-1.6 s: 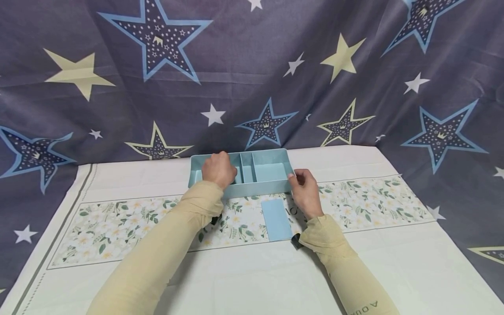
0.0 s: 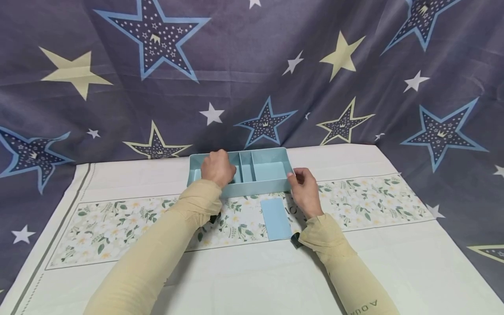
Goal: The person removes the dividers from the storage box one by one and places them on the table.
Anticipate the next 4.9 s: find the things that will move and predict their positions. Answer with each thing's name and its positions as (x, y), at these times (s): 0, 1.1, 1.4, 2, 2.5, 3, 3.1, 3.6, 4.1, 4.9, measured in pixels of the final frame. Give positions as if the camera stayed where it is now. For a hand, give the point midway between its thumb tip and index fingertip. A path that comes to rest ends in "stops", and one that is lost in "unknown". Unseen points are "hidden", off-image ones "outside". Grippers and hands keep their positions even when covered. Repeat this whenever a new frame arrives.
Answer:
light blue plastic divider: hidden (226, 165) (226, 163) (228, 156) (233, 170) (244, 199) (245, 203) (248, 216) (249, 219) (251, 220)
left hand: (223, 167) (220, 160) (218, 158) (217, 150) (220, 163) (230, 192) (231, 196) (235, 210) (236, 213) (237, 216)

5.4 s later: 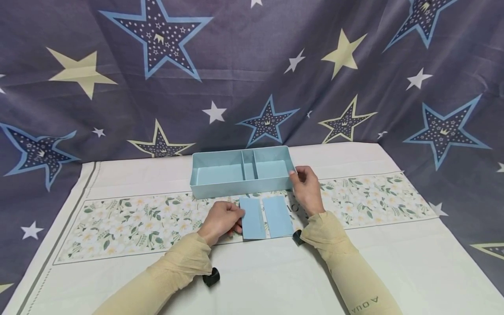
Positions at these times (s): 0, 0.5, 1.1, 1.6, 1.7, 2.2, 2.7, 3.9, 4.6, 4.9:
left hand: (238, 213) (233, 215) (232, 214) (233, 208) (233, 203) (233, 179) (234, 166) (237, 167) stops

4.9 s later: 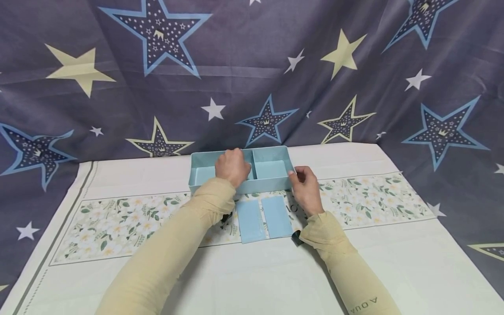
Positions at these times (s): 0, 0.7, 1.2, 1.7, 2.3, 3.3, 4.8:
light blue plastic divider: hidden hidden (241, 155) (238, 153) (240, 162) (232, 202) (226, 219)
left hand: (237, 165) (236, 159) (235, 156) (229, 151) (225, 162) (219, 194) (212, 214)

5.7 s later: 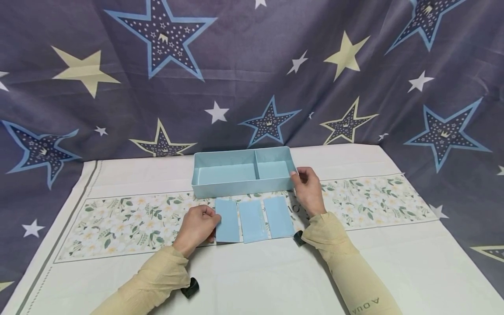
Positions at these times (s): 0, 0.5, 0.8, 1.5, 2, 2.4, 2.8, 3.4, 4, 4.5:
light blue plastic divider: (227, 220) (227, 223) (226, 224) (225, 224) (228, 231) stops
left hand: (212, 217) (210, 218) (210, 219) (207, 221) (206, 221) (205, 221) (205, 221) (211, 213) (234, 197) (244, 184)

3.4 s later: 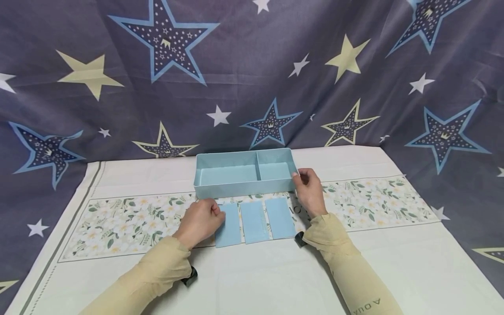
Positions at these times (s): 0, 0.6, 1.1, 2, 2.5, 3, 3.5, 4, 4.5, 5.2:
left hand: (213, 214) (236, 199) (245, 185) (249, 171) (252, 168) (252, 168) (253, 170) (254, 168) (253, 163) (248, 157)

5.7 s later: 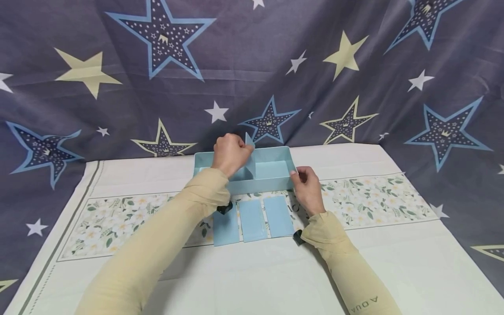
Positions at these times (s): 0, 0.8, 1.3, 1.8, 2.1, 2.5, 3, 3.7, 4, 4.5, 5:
light blue plastic divider: (250, 154) (247, 176) (239, 197) (228, 212) (218, 218) (205, 221) (197, 222) (195, 224) stops
left hand: (239, 151) (234, 170) (225, 190) (214, 207) (203, 213) (191, 215) (184, 217) (180, 221) stops

